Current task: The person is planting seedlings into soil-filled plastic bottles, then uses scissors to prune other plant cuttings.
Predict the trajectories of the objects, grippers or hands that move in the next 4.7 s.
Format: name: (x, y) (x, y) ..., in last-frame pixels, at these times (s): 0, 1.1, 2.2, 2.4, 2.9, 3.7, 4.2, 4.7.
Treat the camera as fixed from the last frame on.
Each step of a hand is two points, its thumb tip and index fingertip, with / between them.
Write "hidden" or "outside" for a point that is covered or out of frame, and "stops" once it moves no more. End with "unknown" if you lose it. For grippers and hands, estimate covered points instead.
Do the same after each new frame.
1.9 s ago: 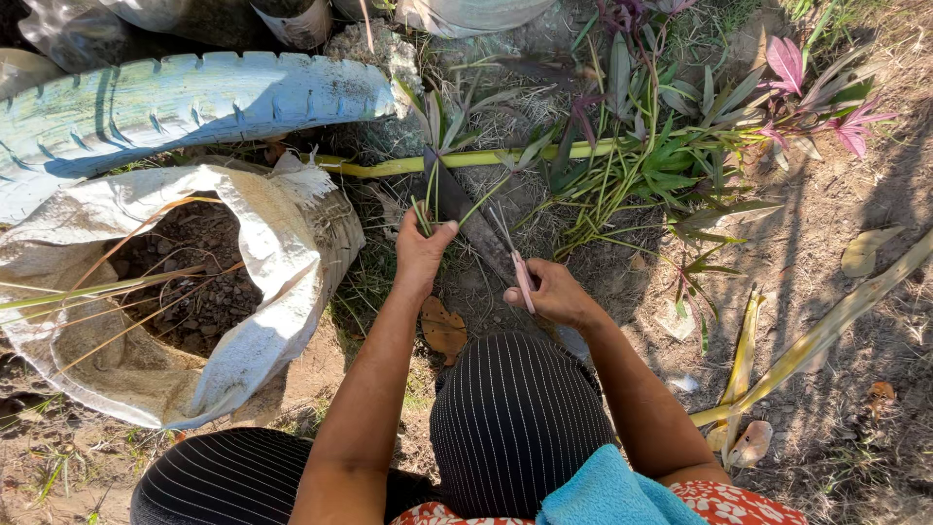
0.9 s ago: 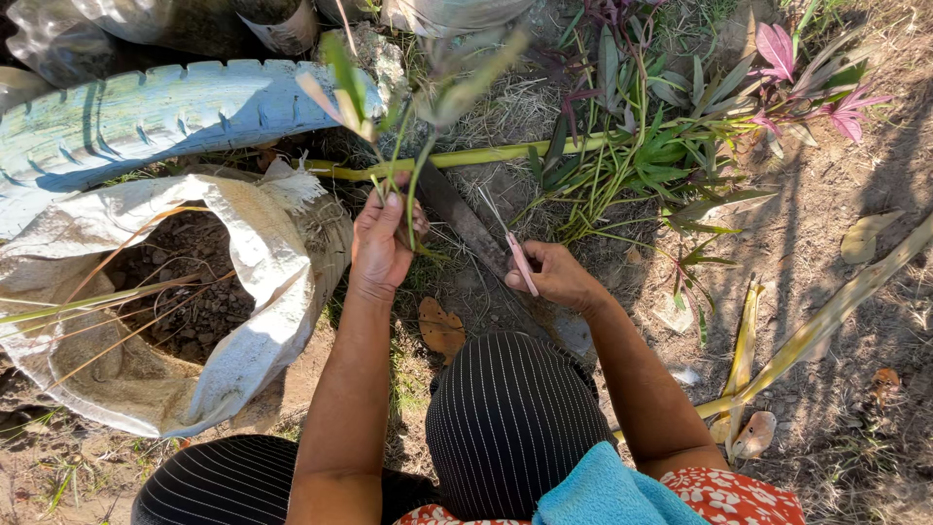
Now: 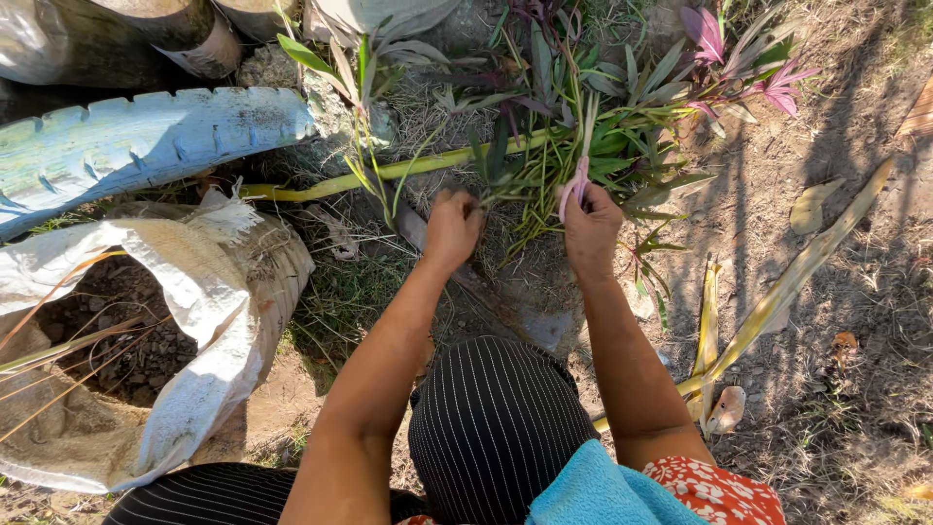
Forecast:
pink-handled scissors: (582, 166) (523, 82) (631, 145) (636, 149) (673, 154) (725, 151) (576, 138) (658, 176)
bunch of green and purple cuttings: (605, 139) (595, 108) (652, 141) (643, 133) (675, 134) (696, 156) (664, 185) (664, 185)
purple-leaved cutting: hidden hidden hidden hidden (372, 50) (348, 105) stops
cutting with reddish leaves: hidden hidden hidden hidden hidden (573, 210) (553, 111) (419, 141)
left hand: (478, 212)/(471, 204) (438, 160)/(441, 135) (495, 141)/(506, 113) (508, 154)/(513, 130) (443, 71)/(443, 75) (538, 221)/(557, 199) (506, 195)/(512, 185) (429, 209)/(437, 202)
right hand: (562, 188)/(562, 187) (515, 108)/(534, 103) (606, 164)/(611, 159) (611, 170)/(615, 169) (650, 166)/(651, 166) (706, 151)/(697, 150) (562, 168)/(552, 169) (630, 202)/(625, 206)

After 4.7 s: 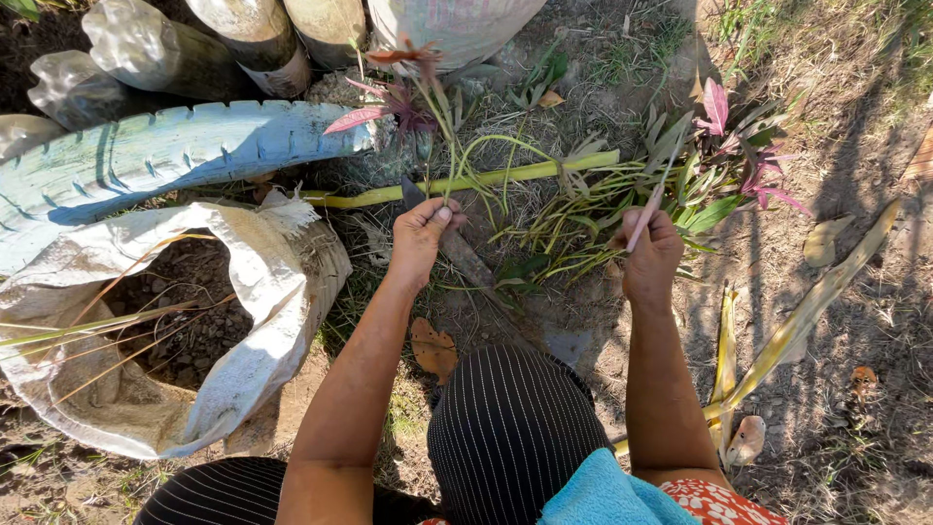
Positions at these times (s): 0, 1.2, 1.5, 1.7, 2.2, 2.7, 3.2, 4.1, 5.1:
pink-handled scissors: (656, 195) (459, 317) (603, 232) (565, 226) (627, 242) (652, 229) (623, 230) (672, 222) (641, 243)
bunch of green and purple cuttings: (649, 197) (649, 197) (649, 197) (649, 197) (662, 211) (690, 202) (676, 230) (640, 215) (610, 152)
cutting with reddish leaves: (452, 146) (403, 144) (449, 154) stops
left hand: (449, 212)/(457, 207) (418, 212)/(425, 207) (499, 216)/(495, 196) (527, 245)/(525, 236) (546, 325)/(556, 277) (534, 247)/(534, 241) (468, 250)/(477, 242) (525, 205)/(528, 177) (516, 196)/(518, 192)
right hand: (631, 217)/(626, 221) (463, 347)/(465, 342) (570, 257)/(569, 270) (540, 240)/(540, 245) (601, 258)/(603, 262) (630, 245)/(624, 252) (603, 242)/(601, 244) (651, 224)/(644, 219) (623, 243)/(615, 244)

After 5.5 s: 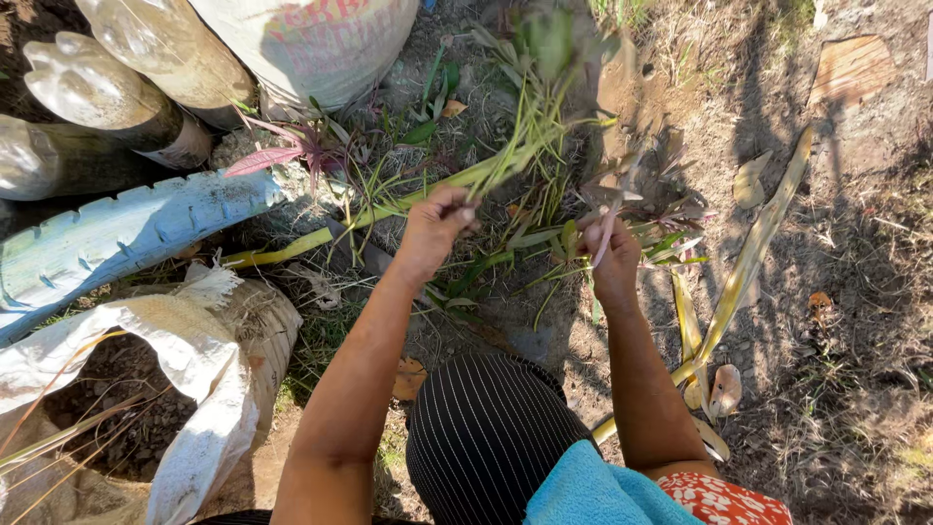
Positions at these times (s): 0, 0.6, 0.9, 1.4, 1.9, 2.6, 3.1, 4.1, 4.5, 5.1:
pink-handled scissors: (611, 217) (531, 255) (528, 244) (524, 251) (491, 134) (424, 179) (460, 188) (575, 21) (606, 93) (669, 93)
bunch of green and purple cuttings: (532, 124) (590, 216) stops
long-stemmed green cutting: hidden (503, 175) (507, 184) (496, 179) (390, 159) (290, 149) (341, 139) (438, 79) (344, 135) (365, 164)
branching green vine cutting: hidden hidden hidden hidden hidden (558, 108) (558, 108) (558, 108) (558, 108) (628, 85)
left hand: (469, 215)/(472, 206) (478, 238)/(475, 230) (488, 248)/(484, 241) (476, 242)/(472, 237) (369, 223)/(370, 215) (294, 216)/(292, 211) (311, 224)/(314, 215) (405, 134)/(410, 132) (328, 192)/(330, 183) (385, 200)/(372, 181)
right hand: (591, 229)/(582, 231) (526, 273)/(521, 287) (522, 256)/(515, 268) (514, 274)/(518, 286) (487, 155)/(494, 159) (412, 217)/(409, 216) (443, 233)/(438, 226) (553, 57)/(554, 71) (594, 111)/(589, 118) (634, 113)/(637, 114)

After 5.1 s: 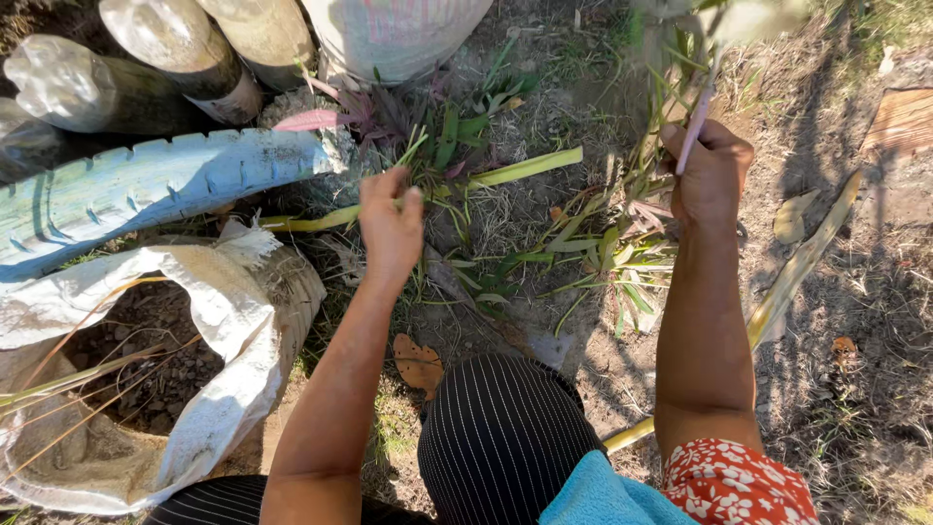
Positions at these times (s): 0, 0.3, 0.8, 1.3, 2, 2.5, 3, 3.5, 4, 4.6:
pink-handled scissors: (700, 112) (653, 135) (625, 164) (652, 157) (568, 247) (585, 184) (575, 182) (587, 191) (539, 200) (544, 213)
long-stemmed green cutting: (408, 157) (419, 176) stops
branching green vine cutting: (663, 102) (633, 130) (606, 128) (556, 79) (553, 56) (571, 46) (539, 61) (529, 86) (555, 98) (562, 107)
left hand: (413, 192)/(402, 172) (593, 219)/(583, 180) (570, 211)/(578, 199) (532, 158)/(536, 138) (514, 134)/(514, 125) (516, 128)/(510, 118) (487, 135)/(485, 125) (485, 142)/(478, 128) (502, 156)/(496, 142) (511, 162)/(490, 156)
right hand: (664, 128)/(667, 130) (613, 157)/(619, 155) (597, 180)/(595, 174) (620, 168)/(622, 162) (549, 276)/(556, 267) (568, 208)/(556, 215) (559, 208)/(552, 216) (570, 210)/(562, 231) (533, 222)/(529, 239) (540, 241)/(551, 261)

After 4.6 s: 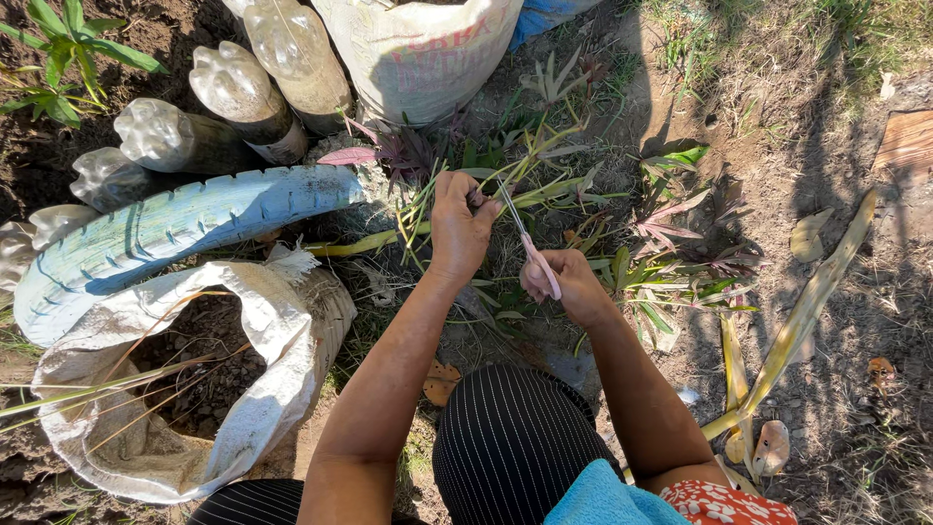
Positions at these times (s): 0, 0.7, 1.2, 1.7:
pink-handled scissors: (528, 244) (575, 242) (531, 224) (541, 235)
branching green vine cutting: (528, 155) (526, 151) (526, 184) (523, 207)
left hand: (495, 203)/(475, 199) (493, 202)/(473, 205) (489, 224)/(479, 218) (505, 234)/(488, 233)
right hand: (526, 267)/(541, 286) (569, 268)/(572, 278) (522, 248)/(537, 267) (533, 255)/(543, 277)

